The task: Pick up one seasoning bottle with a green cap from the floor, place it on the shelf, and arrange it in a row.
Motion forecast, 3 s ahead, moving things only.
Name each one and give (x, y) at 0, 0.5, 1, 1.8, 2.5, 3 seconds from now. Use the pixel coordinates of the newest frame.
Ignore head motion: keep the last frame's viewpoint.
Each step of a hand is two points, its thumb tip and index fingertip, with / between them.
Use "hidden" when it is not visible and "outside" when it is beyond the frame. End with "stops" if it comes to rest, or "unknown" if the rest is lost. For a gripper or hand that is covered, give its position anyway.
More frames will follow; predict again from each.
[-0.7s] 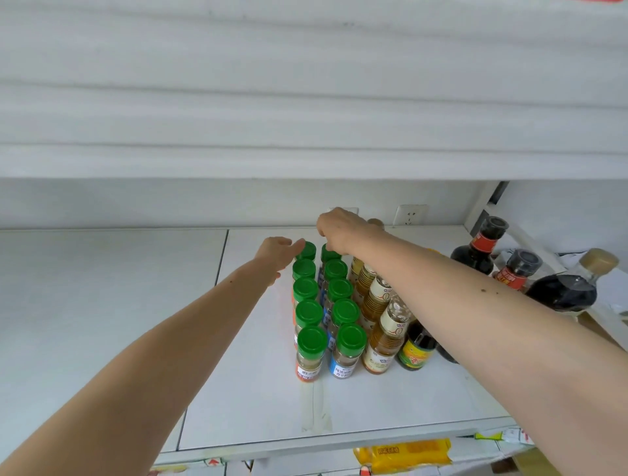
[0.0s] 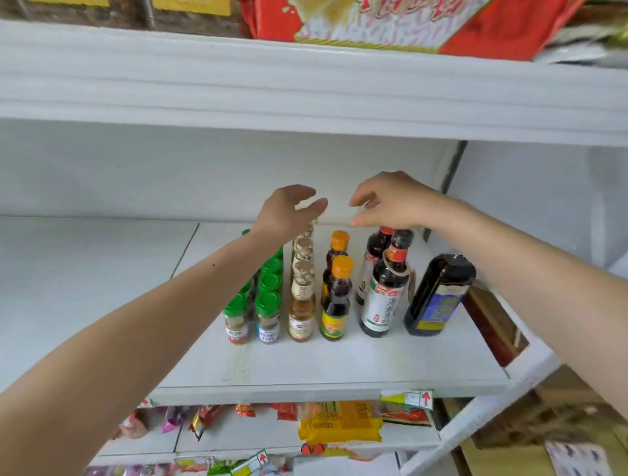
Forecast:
dark soy sauce bottle with white label and neck tag: (385, 288) (395, 293) stops
left hand: (326, 198)/(316, 192) (389, 200)/(378, 189) (396, 213)/(396, 211) (401, 205)/(395, 194) (412, 240)/(417, 228) (411, 242)/(417, 226)
right hand: (348, 220)/(349, 203) (397, 244)/(391, 227) (400, 244)/(398, 231) (425, 230)/(427, 207) (454, 246)/(457, 242) (453, 245)/(459, 242)

